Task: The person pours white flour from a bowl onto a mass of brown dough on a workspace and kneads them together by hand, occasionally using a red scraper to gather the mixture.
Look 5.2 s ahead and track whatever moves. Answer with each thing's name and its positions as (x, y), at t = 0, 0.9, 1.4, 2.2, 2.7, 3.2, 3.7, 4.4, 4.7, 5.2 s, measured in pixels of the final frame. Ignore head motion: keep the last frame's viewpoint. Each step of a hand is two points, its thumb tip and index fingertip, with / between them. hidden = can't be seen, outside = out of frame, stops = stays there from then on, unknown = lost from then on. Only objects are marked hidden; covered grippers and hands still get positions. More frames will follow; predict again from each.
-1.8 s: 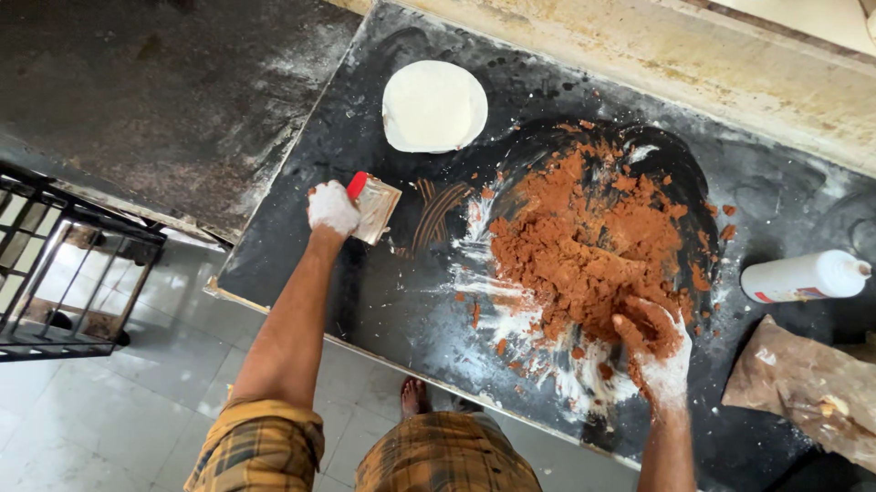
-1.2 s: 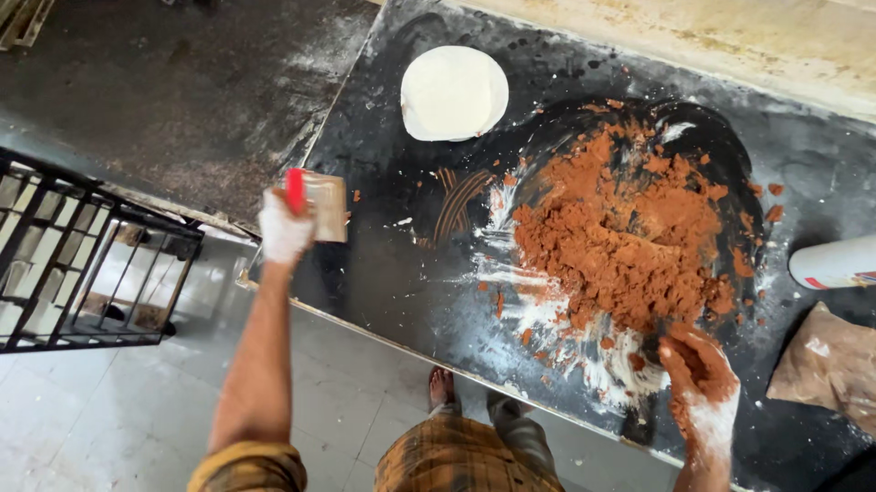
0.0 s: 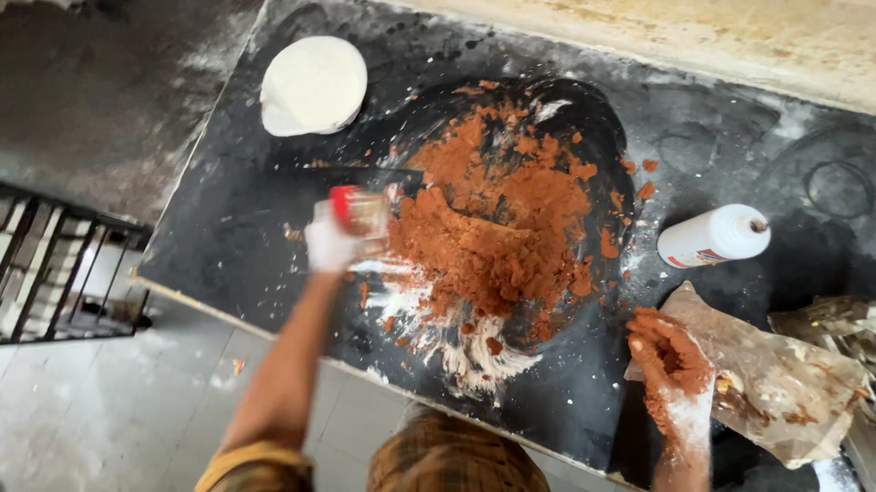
red-handled metal dough scraper: (359, 212) (415, 212) (336, 321) (420, 252) (429, 253) (419, 270) (326, 312) (375, 331) (443, 282) (390, 357)
crumbly brown dough mass: (495, 225) (510, 227) (520, 228) (522, 221) (520, 227) (514, 215) (525, 218) (534, 209) (514, 211) (534, 198)
left hand: (365, 228)/(338, 207) (423, 224)/(405, 216) (332, 319)/(315, 322) (412, 252)/(396, 256) (427, 247)/(421, 249) (404, 245)/(401, 254) (327, 307)/(310, 297) (374, 327)/(353, 313) (447, 292)/(427, 274) (395, 354)/(372, 344)
right hand: (634, 343)/(641, 322) (626, 357)/(634, 333) (601, 362)/(609, 340) (514, 342)/(526, 314) (459, 306)/(445, 267) (482, 281)/(484, 246) (524, 279)/(529, 268) (561, 302)/(570, 289) (575, 303)/(586, 293) (581, 309)/(590, 298)

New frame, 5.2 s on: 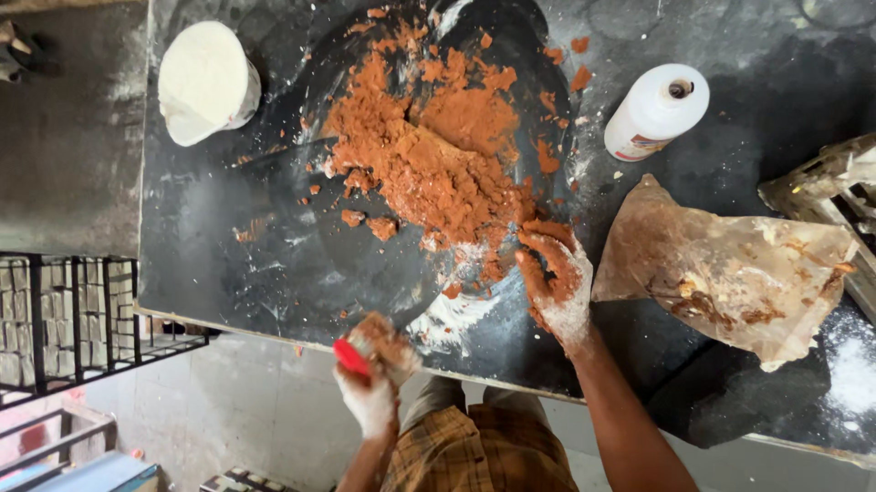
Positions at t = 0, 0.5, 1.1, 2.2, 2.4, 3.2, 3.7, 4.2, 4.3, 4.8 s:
red-handled metal dough scraper: (374, 351) (436, 271) (283, 240) (423, 193) (382, 141) (531, 75) (483, 103) (623, 85) (625, 116) (487, 140)
crumbly brown dough mass: (431, 157) (420, 163) (407, 171) (436, 195) (424, 209) (454, 204) (415, 228) (487, 218) (487, 218) (413, 228)
left hand: (376, 347)/(354, 343) (434, 272)/(413, 267) (278, 244)/(269, 247) (409, 205)/(415, 181) (374, 153)/(373, 132) (515, 92)/(529, 62) (481, 97)/(491, 92) (615, 83)/(640, 52) (616, 123)/(651, 92) (484, 150)/(501, 121)
right hand: (520, 256)/(524, 242) (523, 256)/(528, 238) (487, 250)/(519, 211) (521, 237)/(551, 215) (490, 245)/(535, 212) (470, 261)/(494, 207) (476, 266)/(492, 233) (488, 275)/(510, 229) (485, 280)/(511, 235) (516, 247)/(534, 225)

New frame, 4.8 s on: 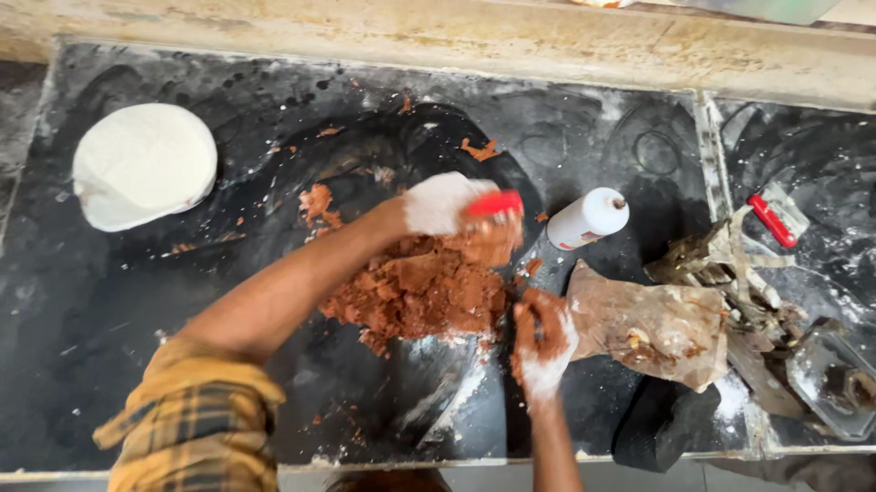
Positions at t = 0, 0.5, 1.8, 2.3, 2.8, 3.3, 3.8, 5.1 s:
red-handled metal dough scraper: (490, 224) (450, 241) (435, 234) (436, 233) (458, 243) (426, 254) (404, 269) (174, 314)
left hand: (492, 232)/(497, 212) (459, 230)/(455, 226) (412, 238)/(417, 208) (414, 276)/(423, 263) (400, 292)/(378, 277) (411, 263)/(402, 251) (394, 271)/(388, 266) (144, 326)/(134, 331)
right hand: (515, 308)/(528, 291) (465, 259)/(475, 224) (462, 236)/(449, 234) (454, 242)/(442, 238) (478, 250)/(472, 237) (465, 271)/(466, 254) (429, 278)/(425, 267) (520, 264)/(529, 249)

